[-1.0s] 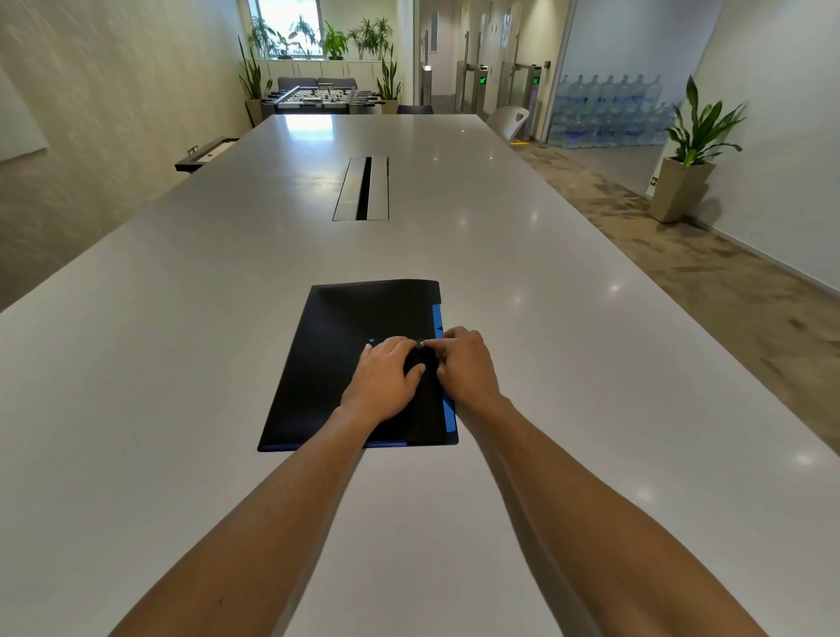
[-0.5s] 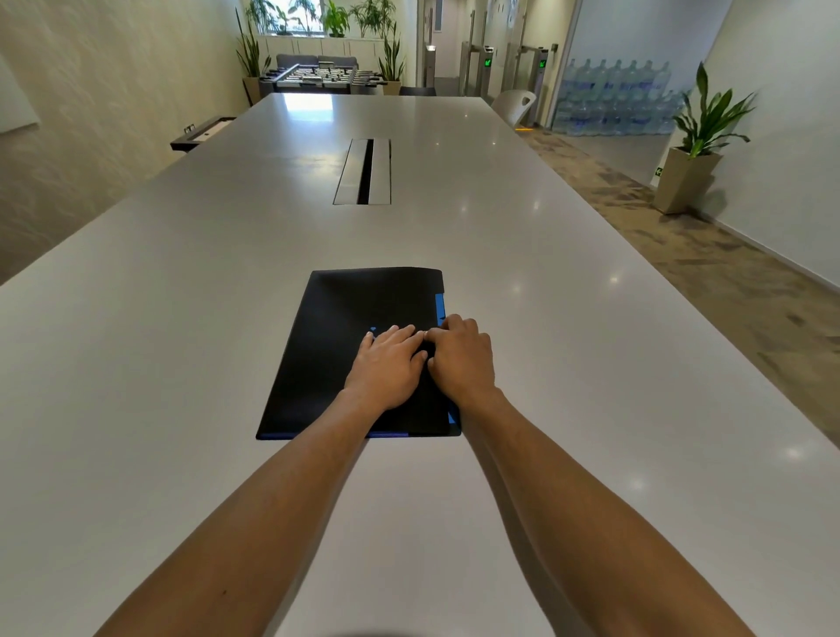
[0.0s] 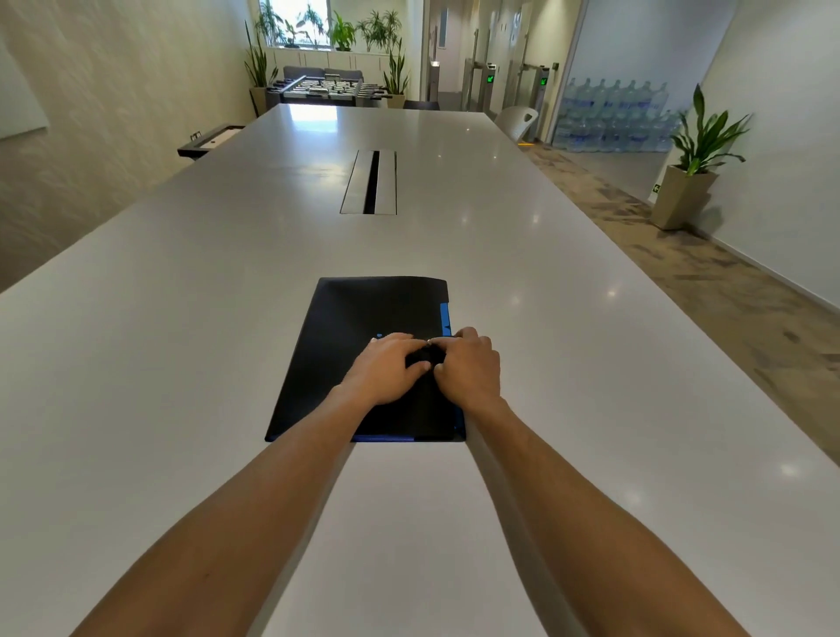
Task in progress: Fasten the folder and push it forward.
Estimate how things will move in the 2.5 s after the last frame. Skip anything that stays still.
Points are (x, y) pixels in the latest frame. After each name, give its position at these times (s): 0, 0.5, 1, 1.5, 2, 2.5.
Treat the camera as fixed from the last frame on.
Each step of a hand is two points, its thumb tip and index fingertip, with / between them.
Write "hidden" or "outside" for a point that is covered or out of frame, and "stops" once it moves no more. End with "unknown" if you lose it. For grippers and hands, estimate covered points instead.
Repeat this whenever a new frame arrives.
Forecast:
black folder with blue smiley: (374, 355) (376, 356) (368, 314) (366, 264) (365, 254) (362, 247)
left hand: (428, 359)/(427, 338) (327, 338)/(306, 339) (297, 311)/(297, 291) (311, 262)/(312, 247) (314, 251)/(321, 242) (313, 251)/(309, 247)
right hand: (437, 356)/(434, 341) (436, 353)/(457, 355) (429, 312)/(441, 311) (416, 263)/(425, 266) (407, 251)/(418, 251) (402, 246)/(420, 254)

